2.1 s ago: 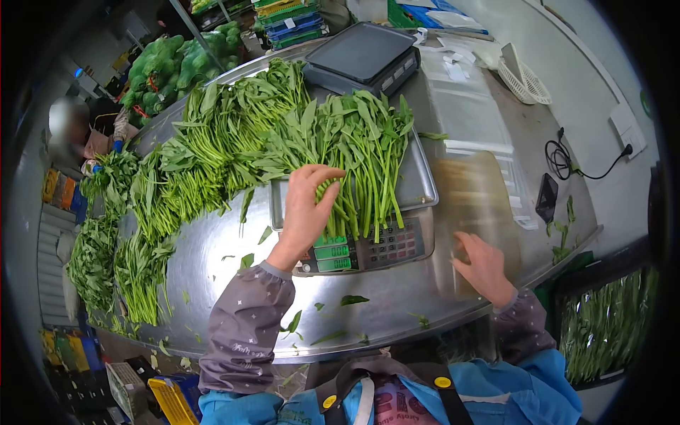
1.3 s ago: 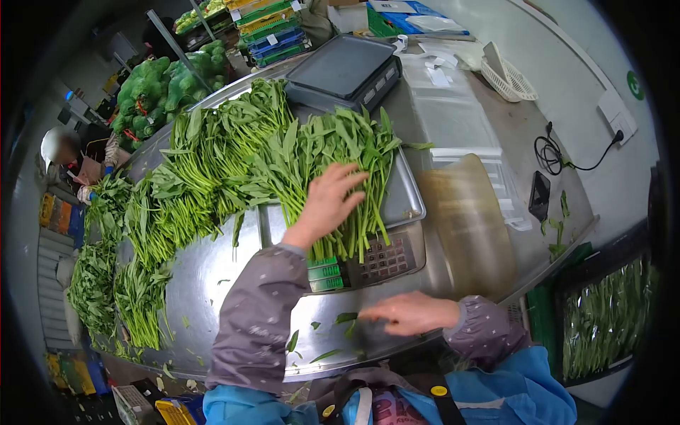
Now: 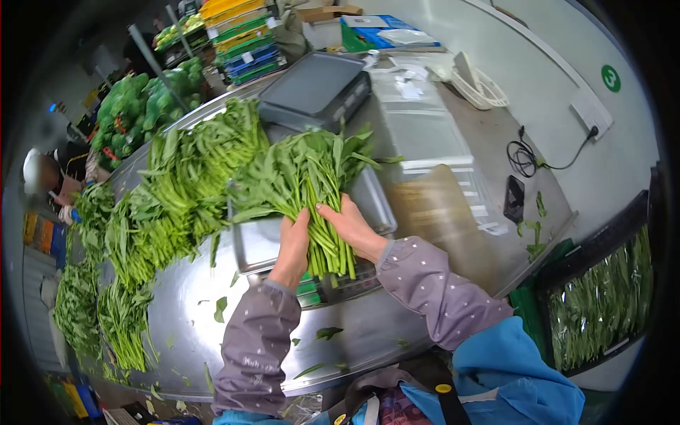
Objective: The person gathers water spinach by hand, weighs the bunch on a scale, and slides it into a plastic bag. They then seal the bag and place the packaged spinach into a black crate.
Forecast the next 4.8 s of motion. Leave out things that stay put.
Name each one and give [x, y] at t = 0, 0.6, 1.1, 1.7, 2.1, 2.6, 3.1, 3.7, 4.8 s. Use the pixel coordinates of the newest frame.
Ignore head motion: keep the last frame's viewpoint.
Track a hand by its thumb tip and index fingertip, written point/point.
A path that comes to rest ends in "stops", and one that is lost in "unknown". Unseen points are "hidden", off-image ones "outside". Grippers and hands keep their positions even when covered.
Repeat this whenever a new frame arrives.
bunch of water spinach: [310, 191] [437, 225] [441, 226] [469, 325] [461, 308] [500, 264] [503, 263] [495, 276] [444, 279]
tan translucent wrapping sheet: [438, 223] [438, 223] [447, 249] [463, 323] [457, 306] [495, 263] [497, 265] [483, 277] [439, 268]
clear plastic bag with blue label: [422, 125] [422, 125] [422, 125] [422, 125] [422, 125] [427, 136] [434, 141] [463, 214] [439, 275]
left hand: [308, 208]/[310, 203] [443, 265]/[425, 250] [412, 269]/[406, 261] [451, 314]/[458, 301] [455, 321]/[456, 316] [430, 158]/[432, 156] [441, 173]/[441, 171] [481, 269]/[491, 258] [408, 359]/[409, 356]
right hand: [322, 203]/[331, 194] [454, 256]/[462, 236] [482, 231]/[482, 230] [466, 308]/[456, 289] [477, 343]/[471, 292] [506, 309]/[514, 271] [508, 310]/[516, 271] [488, 282]/[497, 247] [473, 351]/[477, 350]

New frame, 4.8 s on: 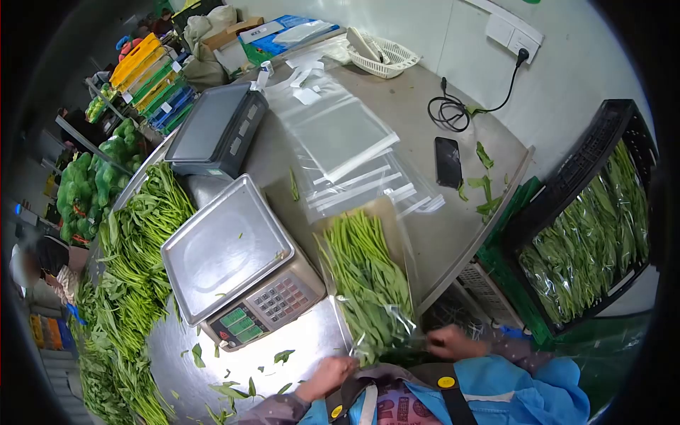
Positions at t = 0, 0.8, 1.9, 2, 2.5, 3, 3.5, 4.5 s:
bunch of water spinach: [367, 285] [353, 272] [347, 256] [349, 255] [386, 199] [382, 262] [385, 249] [383, 192]
tan translucent wrapping sheet: [367, 271] [365, 272] [451, 67] [439, 104] stops
clear plastic bag with blue label: [367, 278] [349, 258] [343, 241] [346, 241] [392, 182] [377, 248] [381, 230] [379, 160]
left hand: [353, 369]/[355, 366] [297, 243]/[315, 238] [357, 293]/[347, 277] [360, 289]/[350, 274] [383, 273]/[373, 257] [341, 266]/[336, 265] [339, 250]/[338, 250] [320, 222]/[315, 222]
right hand: [427, 348]/[433, 345] [442, 152]/[444, 152] [465, 153]/[463, 132] [439, 219]/[436, 200] [421, 246]/[411, 228] [413, 227]/[419, 221] [424, 200]/[424, 208] [467, 166]/[466, 174]

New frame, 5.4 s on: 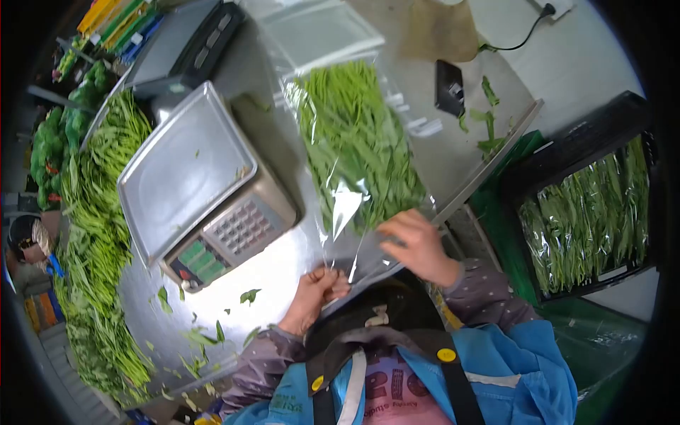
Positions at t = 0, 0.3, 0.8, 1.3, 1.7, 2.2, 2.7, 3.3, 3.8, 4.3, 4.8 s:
bunch of water spinach: [354, 147] [354, 150] [354, 150] [353, 151] [352, 151] [355, 146] [355, 155] [359, 164] [346, 174] [374, 175] [617, 231]
clear plastic bag with blue label: [356, 170] [356, 168] [357, 167] [356, 168] [356, 169] [355, 157] [355, 155] [359, 164] [346, 174] [374, 175] [617, 231]
left hand: [334, 272]/[341, 276] [327, 275]/[337, 279] [323, 268]/[330, 273] [326, 278]/[333, 284] [315, 277]/[318, 273] [331, 254]/[346, 238] [311, 218]/[328, 231] [319, 174]/[314, 174] [307, 220]/[299, 208] [353, 244]/[346, 219] [483, 234]/[486, 215]
right hand: [390, 243]/[389, 228] [342, 287]/[344, 279] [364, 302]/[368, 297] [337, 291]/[340, 287] [460, 305]/[458, 298] [422, 219]/[414, 215] [410, 166]/[413, 173] [400, 156]/[411, 136] [414, 158]/[421, 145] [405, 228]/[399, 204] [625, 282]/[623, 255]

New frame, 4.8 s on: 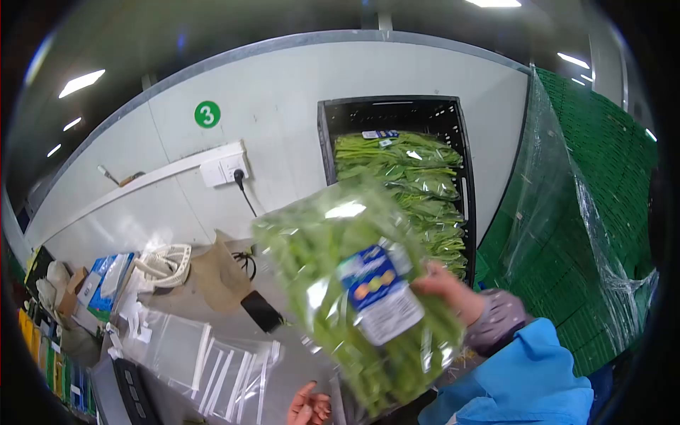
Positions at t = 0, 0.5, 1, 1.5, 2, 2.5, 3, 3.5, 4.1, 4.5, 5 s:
bunch of water spinach: [356, 292] [405, 137] [381, 141] hidden hidden hidden hidden hidden hidden hidden hidden
tan translucent wrapping sheet: [220, 276] [220, 276] [220, 276] [220, 276] [225, 280] [216, 385] stops
clear plastic bag with blue label: [356, 292] [406, 136] [381, 141] hidden hidden hidden hidden hidden hidden hidden hidden
left hand: [305, 406]/[310, 387] [326, 380]/[328, 370] [336, 372]/[337, 366] [323, 404]/[323, 399] outside unknown
right hand: [408, 282]/[394, 270] [472, 146]/[448, 137] [432, 126]/[438, 128] [252, 285]/[245, 268] [258, 272]/[257, 274] outside/[244, 411] unknown

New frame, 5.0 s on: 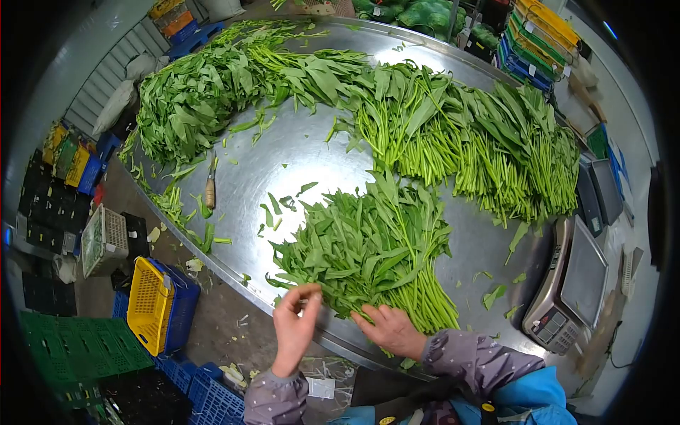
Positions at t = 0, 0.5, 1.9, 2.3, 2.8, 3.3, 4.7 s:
bunch of water spinach: [340, 260] [339, 256] [341, 279] [341, 286] [350, 277] [345, 280] [340, 285]
left hand: [318, 296]/[318, 288] [328, 253]/[325, 234] [365, 340]/[365, 328] [377, 317]/[383, 312] [385, 308]/[394, 300] [366, 315]/[376, 306] [365, 323]/[368, 313]
right hand: [374, 328]/[358, 313] [373, 326]/[358, 312] [414, 325]/[406, 308] [401, 342]/[392, 319] [422, 323]/[418, 301] [427, 318]/[415, 304] [398, 320]/[393, 314]

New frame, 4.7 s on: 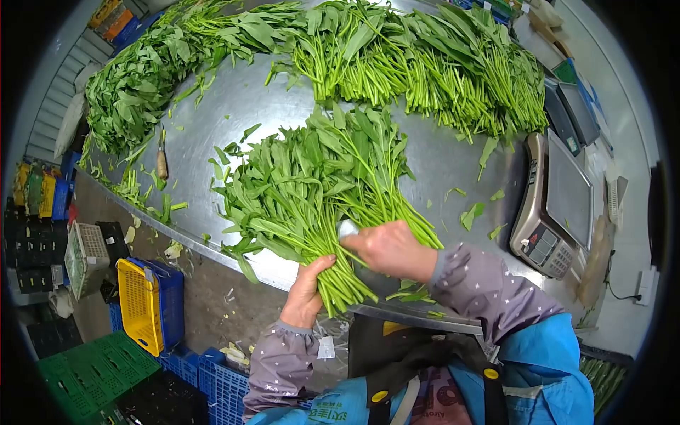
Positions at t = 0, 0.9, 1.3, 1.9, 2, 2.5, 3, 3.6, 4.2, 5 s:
tan translucent wrapping sheet: [596, 260] [596, 260] [596, 260] [596, 260] [596, 260] [601, 263] [600, 266] [595, 279] [595, 279] [572, 304]
bunch of water spinach: [292, 218] [392, 236] [593, 221] [589, 192] [591, 195] [588, 195] [588, 195] [587, 192] [624, 243] [588, 283]
left hand: [329, 257]/[333, 246] [395, 321]/[413, 285] [579, 264]/[571, 248] [579, 203]/[569, 186] [578, 201]/[564, 183] [568, 201]/[558, 183] [568, 205]/[560, 190] [586, 207]/[574, 205] [617, 259]/[615, 251] [576, 283]/[585, 270]
right hand: [364, 246]/[358, 241] [519, 216]/[466, 200] [598, 273]/[593, 239] [594, 225]/[590, 217] [598, 235]/[597, 226] [584, 278]/[597, 266] [589, 286]/[601, 277] [586, 211]/[581, 209] [620, 266]/[619, 257] [582, 314]/[582, 310]

